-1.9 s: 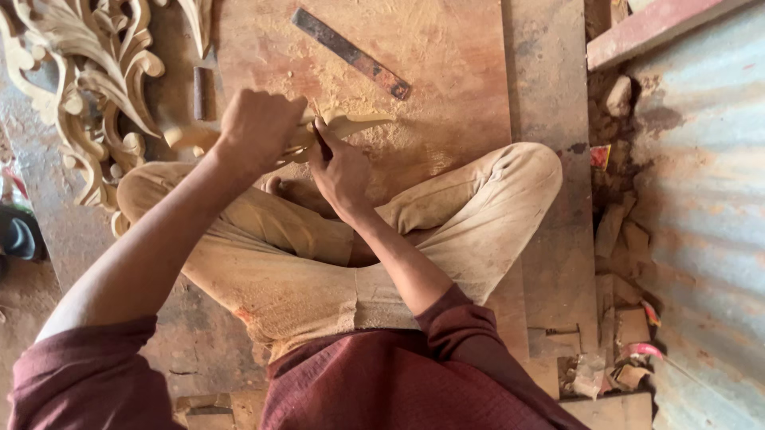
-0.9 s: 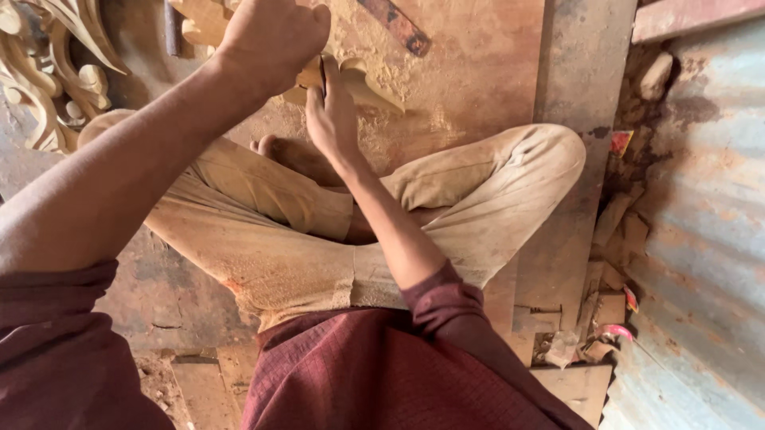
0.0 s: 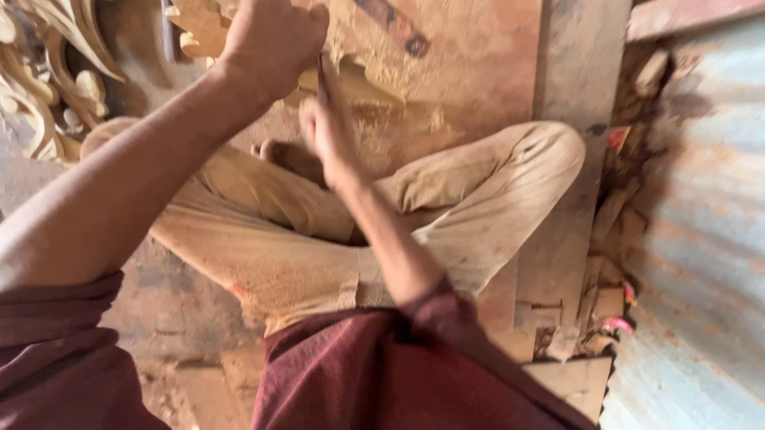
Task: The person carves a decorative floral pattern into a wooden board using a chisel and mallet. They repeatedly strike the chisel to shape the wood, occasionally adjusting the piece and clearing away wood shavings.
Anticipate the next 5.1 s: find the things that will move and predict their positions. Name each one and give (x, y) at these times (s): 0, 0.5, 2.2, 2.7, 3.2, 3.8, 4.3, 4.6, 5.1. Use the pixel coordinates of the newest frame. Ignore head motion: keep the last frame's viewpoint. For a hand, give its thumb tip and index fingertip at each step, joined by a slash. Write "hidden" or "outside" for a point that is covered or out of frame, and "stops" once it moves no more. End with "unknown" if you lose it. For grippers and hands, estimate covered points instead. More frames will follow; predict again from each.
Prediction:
carved wooden leaf ornament: (281, 57) (283, 62) (280, 64) (284, 62) (291, 70) (301, 39) (297, 31) stops
dark folded sandpaper: (323, 81) (323, 72) (323, 85) (319, 83) (328, 86) (359, 77) (360, 62) (359, 64) (358, 51)
left hand: (292, 48)/(295, 27) (295, 42)/(303, 26) (290, 56)/(294, 46) (289, 64)/(293, 55) (309, 57)/(309, 52) (343, 30)/(340, 21) (347, 31)/(341, 23) (346, 35)/(341, 28) (337, 29)/(335, 26)
right hand: (313, 86)/(317, 58) (321, 90)/(326, 53) (306, 101)/(315, 57) (303, 89)/(314, 43) (318, 72)/(321, 40) (336, 76)/(345, 35) (333, 61)/(346, 26) (334, 60)/(347, 36) (334, 51)/(331, 31)

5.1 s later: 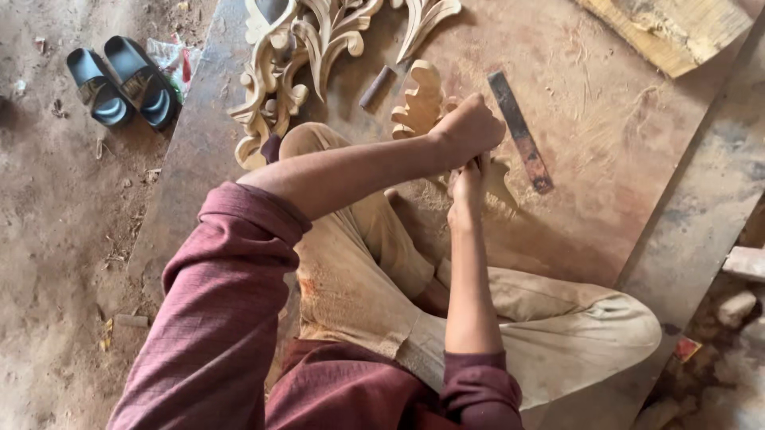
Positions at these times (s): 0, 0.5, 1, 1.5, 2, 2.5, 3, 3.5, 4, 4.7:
dark folded sandpaper: (478, 165) (474, 168) (467, 178) (474, 175) (475, 172) (481, 165) (481, 168) (477, 172) (480, 177) (491, 164)
right hand: (461, 156)/(465, 142) (463, 172)/(476, 156) (464, 165)/(479, 149) (463, 175)/(474, 154) (465, 163)/(475, 152) (464, 156)/(462, 146) (467, 159)/(468, 149) (470, 162)/(479, 148) (475, 157)/(483, 145) (474, 154)/(468, 148)

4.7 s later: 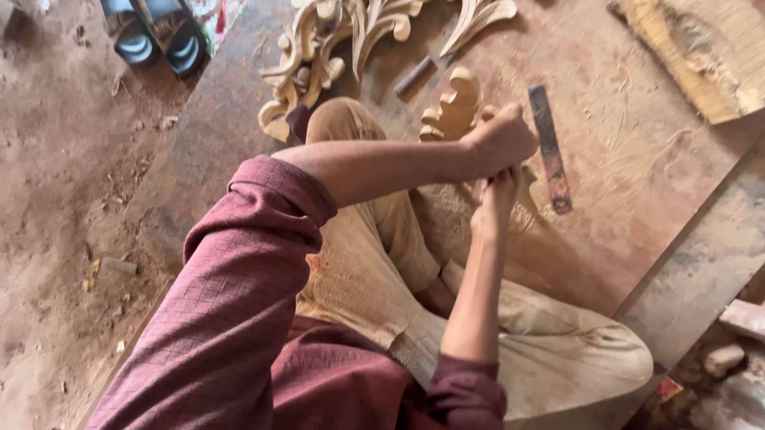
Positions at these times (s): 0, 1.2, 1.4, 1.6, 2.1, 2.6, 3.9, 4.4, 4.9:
carved wooden leaf ornament: (469, 134) (486, 132) (487, 129) (486, 130) (494, 127) (493, 126) (489, 127) stops
dark folded sandpaper: (509, 177) (522, 176) (501, 193) (502, 194) (522, 178) (516, 187) (521, 176) (514, 182) (514, 181)
left hand: (506, 146)/(501, 145) (516, 141)/(518, 140) (516, 136)/(516, 135) (516, 140)/(516, 141) (522, 139)/(523, 140) (522, 139)/(525, 138) (513, 140)/(515, 140) stops
right hand: (495, 164)/(490, 157) (507, 161)/(500, 173) (514, 161)/(505, 181) (503, 176)/(515, 163) (501, 172)/(519, 150) (502, 173)/(516, 151) (503, 165)/(518, 150) (503, 168)/(516, 151) (496, 176)/(499, 173)

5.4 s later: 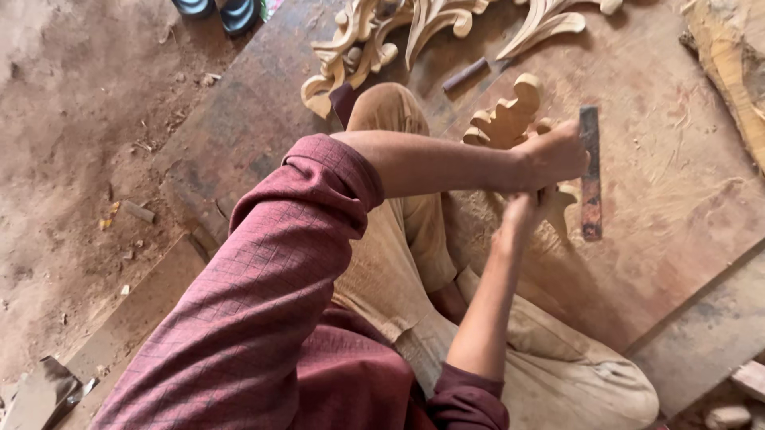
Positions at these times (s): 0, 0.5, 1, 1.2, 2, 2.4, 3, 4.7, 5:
carved wooden leaf ornament: (519, 143) (518, 146) (519, 144) (519, 143) (515, 143) (494, 158) hidden hidden (480, 157)
dark folded sandpaper: (538, 197) (536, 202) (533, 203) (541, 200) (538, 199) (511, 204) (499, 199) stops
left hand: (550, 161)/(545, 160) (556, 164)/(546, 159) (552, 158)/(548, 154) (544, 158)/(544, 157) (551, 162)/(550, 157) (525, 163)/(528, 161) unknown
right hand: (522, 186)/(543, 168) (526, 188)/(540, 170) (523, 194)/(544, 175) (526, 187)/(545, 174) (538, 179)/(534, 174) (504, 200)/(528, 179) (502, 190)/(520, 172) (489, 201)/(514, 183) (492, 198)/(518, 181)

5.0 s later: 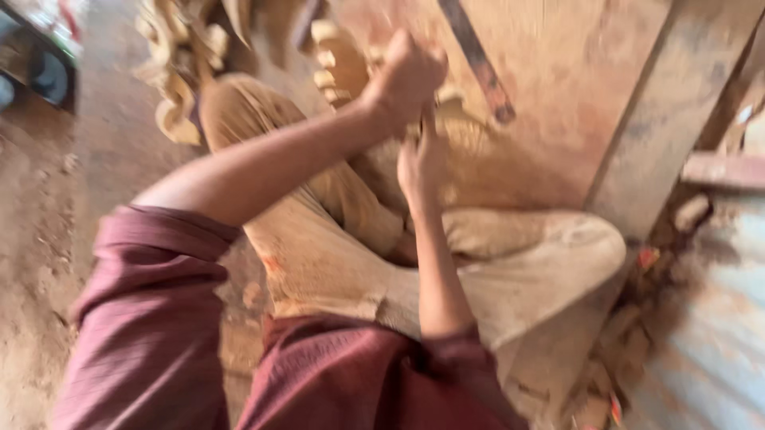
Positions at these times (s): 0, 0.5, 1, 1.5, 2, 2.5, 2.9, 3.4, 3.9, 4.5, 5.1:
carved wooden leaf ornament: (380, 91) (391, 84) (387, 90) (372, 89) (360, 87) (361, 85) (362, 88) (356, 82) hidden hidden hidden
dark folded sandpaper: (421, 124) (438, 119) (419, 130) (412, 118) (400, 122) (399, 118) (405, 109) (403, 114) (399, 110) (400, 116) (400, 117)
left hand: (406, 98)/(416, 67) (428, 74)/(425, 73) (407, 86)/(411, 82) (402, 97)/(407, 91) (388, 82)/(387, 68) (389, 77)/(394, 65) (390, 78)/(388, 67) (382, 84)/(391, 60) unknown
right hand: (414, 124)/(428, 94) (421, 115)/(432, 89) (412, 118)/(414, 84) (408, 122)/(420, 88) (396, 106)/(408, 77) (394, 115)/(395, 89) (394, 103)/(392, 80) (396, 111)/(406, 77) (401, 98)/(415, 67) (400, 98)/(411, 66) (398, 115)/(409, 81)

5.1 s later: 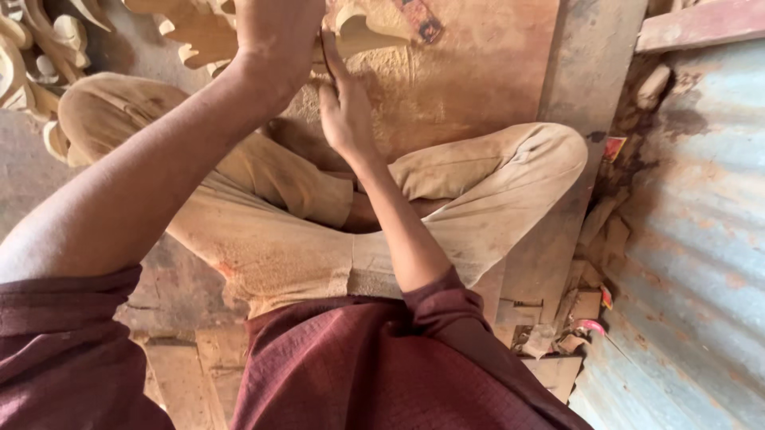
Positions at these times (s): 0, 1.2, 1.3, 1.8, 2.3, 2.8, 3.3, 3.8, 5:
dark folded sandpaper: (326, 62) (377, 90) (371, 83) (333, 37) (335, 36) (329, 60) (330, 44) (329, 47) (320, 54)
right hand: (323, 60)/(323, 16) (365, 96)/(370, 69) (365, 93)/(371, 69) (337, 70)/(339, 31) (333, 64)/(334, 14) (333, 71)/(338, 18) (327, 69)/(332, 20) (326, 73)/(333, 25) (317, 66)/(310, 33)

